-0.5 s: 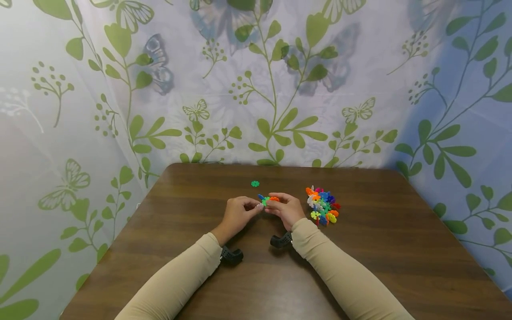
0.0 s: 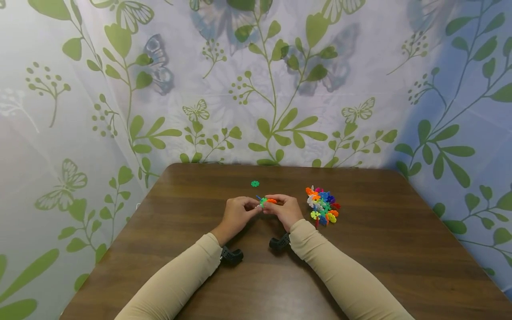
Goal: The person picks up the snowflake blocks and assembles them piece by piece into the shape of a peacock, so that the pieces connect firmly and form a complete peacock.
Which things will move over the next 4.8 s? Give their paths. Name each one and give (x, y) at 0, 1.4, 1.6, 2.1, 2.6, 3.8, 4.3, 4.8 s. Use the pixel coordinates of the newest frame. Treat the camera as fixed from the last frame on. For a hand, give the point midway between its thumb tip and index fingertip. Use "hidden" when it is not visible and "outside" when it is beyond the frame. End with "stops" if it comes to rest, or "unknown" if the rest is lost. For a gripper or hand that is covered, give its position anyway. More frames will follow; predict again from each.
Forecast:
green snowflake block: (255, 184) (255, 184) (255, 184) (255, 184) (255, 184) (269, 203) (264, 199) (265, 200)
small orange, green and blue snowflake assembly: (266, 202) (263, 204) (262, 205) (256, 201) (256, 202) (254, 198) (256, 198) (259, 200)
left hand: (264, 207) (266, 206) (265, 206) (258, 201) (257, 201) (256, 198) (258, 199) (261, 201)
right hand: (268, 200) (264, 203) (264, 204) (266, 199) (262, 186) (273, 201) stops

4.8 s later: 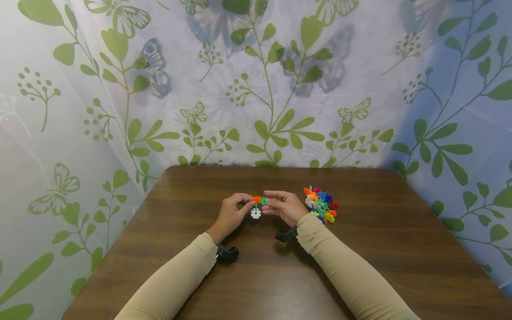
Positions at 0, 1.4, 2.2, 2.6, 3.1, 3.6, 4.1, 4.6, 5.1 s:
large multicolored snowflake assembly (peacock tail): (321, 204) (321, 204) (318, 207) (314, 208) (306, 209) (308, 210) (306, 214) (304, 217) (303, 218)
right hand: (269, 199) (279, 208) (321, 194) (315, 197) (312, 200) (315, 202) (314, 206) (311, 210) (310, 209)

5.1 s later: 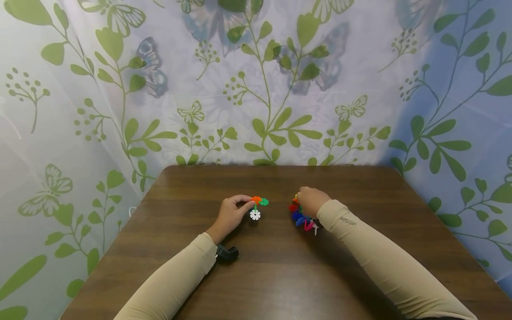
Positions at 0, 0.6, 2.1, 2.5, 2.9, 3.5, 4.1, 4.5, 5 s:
white snowflake block: (255, 214) (258, 215) (260, 218) (261, 219) (261, 219) (261, 218) (261, 218) (263, 219) (271, 221)
small orange, green and blue snowflake assembly: (256, 201) (259, 202) (261, 205) (262, 205) (262, 204) (261, 206) (261, 207) (262, 208) (264, 213)
large multicolored snowflake assembly (peacock tail): (302, 216) (287, 203) (279, 209) (280, 207) (280, 207) (278, 209) (278, 209) (279, 209) (267, 197)
left hand: (258, 203) (261, 203) (264, 207) (265, 207) (265, 206) (263, 207) (263, 208) (266, 211) (269, 216)
right hand: (308, 207) (292, 200) (284, 205) (285, 204) (284, 203) (283, 205) (282, 206) (286, 200) (279, 197)

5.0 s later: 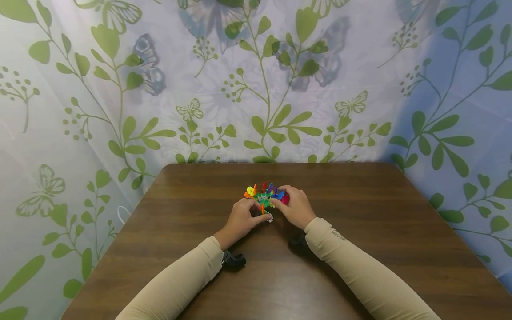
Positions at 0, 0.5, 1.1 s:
left hand: (268, 214) (249, 192) (250, 192)

